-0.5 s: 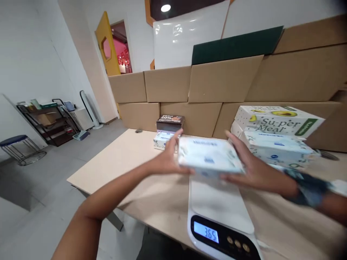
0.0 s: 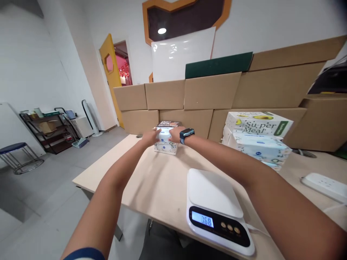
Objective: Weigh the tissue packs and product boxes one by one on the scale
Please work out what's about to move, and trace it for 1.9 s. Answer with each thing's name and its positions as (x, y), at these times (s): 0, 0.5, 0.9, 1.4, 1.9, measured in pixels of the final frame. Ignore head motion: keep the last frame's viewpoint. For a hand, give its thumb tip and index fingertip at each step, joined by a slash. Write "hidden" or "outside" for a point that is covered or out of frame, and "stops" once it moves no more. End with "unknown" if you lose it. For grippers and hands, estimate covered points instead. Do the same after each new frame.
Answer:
blue floral Manhua tissue pack: (165, 136) (172, 135) (171, 131) stops
blue floral Manhua tissue pack: (261, 147) (261, 147) (261, 147) (277, 126) (223, 173)
left hand: (164, 137)/(161, 132) (168, 139)/(166, 129) (239, 160)/(215, 130) (242, 115)/(260, 116) (185, 172)/(200, 166)
right hand: (167, 141)/(169, 134) (171, 143)/(174, 136) (253, 147)/(264, 133) (325, 148)/(293, 125) (260, 177)/(246, 179)

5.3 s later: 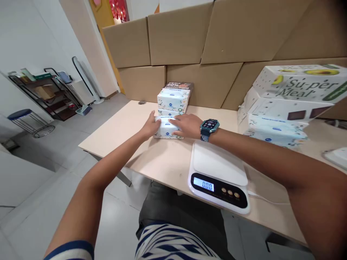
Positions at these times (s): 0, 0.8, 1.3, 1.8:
blue floral Manhua tissue pack: (169, 127) (166, 121) stops
right hand: (172, 134)/(168, 123) (167, 128)/(167, 116) (168, 128)/(168, 115) (181, 128)/(180, 115)

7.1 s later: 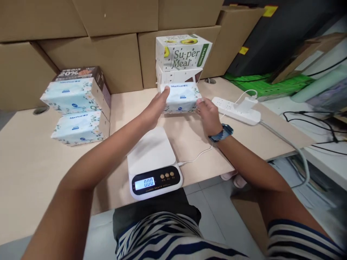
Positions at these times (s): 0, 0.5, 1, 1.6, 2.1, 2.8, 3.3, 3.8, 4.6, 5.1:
blue floral Manhua tissue pack: (181, 98) (157, 135) (162, 134) (160, 134) (160, 134) (159, 137) (157, 137) (157, 137) (157, 137) (115, 129)
left hand: (168, 85)/(180, 88) (112, 149)/(127, 135) (113, 152)/(124, 140) (117, 151)/(124, 140) (111, 160)/(120, 139) (110, 157)/(118, 137) (109, 157)/(116, 135) (113, 159)/(116, 131) (110, 179)/(100, 133) unknown
right hand: (198, 99)/(191, 99) (179, 133)/(173, 131) (181, 137)/(177, 127) (182, 136)/(176, 128) (184, 133)/(177, 126) (181, 131)/(176, 124) (191, 132)/(187, 112) (191, 132)/(182, 115) (198, 119)/(200, 102) unknown

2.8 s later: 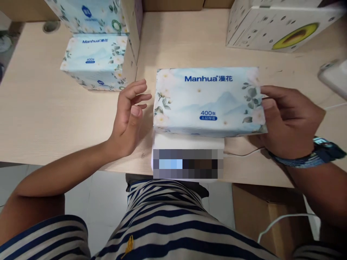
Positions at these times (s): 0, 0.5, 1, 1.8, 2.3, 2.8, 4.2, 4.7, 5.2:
blue floral Manhua tissue pack: (209, 101) (205, 101) (205, 101) (205, 101) (140, 70) (67, 35) (72, 12) stops
Su-per Meal avocado box: hidden hidden hidden hidden hidden hidden (211, 93) (206, 91) (200, 90)
left hand: (129, 117)/(144, 86) (127, 115)/(141, 80) (133, 120)/(141, 74) (128, 151)/(115, 66) unknown
right hand: (258, 102)/(253, 85) (283, 108)/(298, 61) (281, 107)/(273, 67) (340, 80)/outside unknown

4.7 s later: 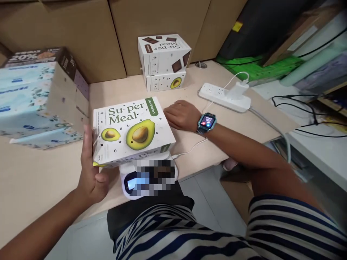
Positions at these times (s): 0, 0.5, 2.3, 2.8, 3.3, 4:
Su-per Meal avocado box: (137, 127) (133, 128) (133, 128) (147, 126) (154, 121) (159, 116)
right hand: (165, 118)/(162, 113) (164, 121)/(163, 118) (165, 127)/(166, 124) (167, 130)/(176, 130) (173, 125)/(176, 119) (178, 122)/(179, 117)

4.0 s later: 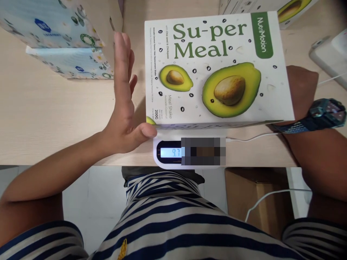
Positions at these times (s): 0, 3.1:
Su-per Meal avocado box: (217, 71) (87, 160)

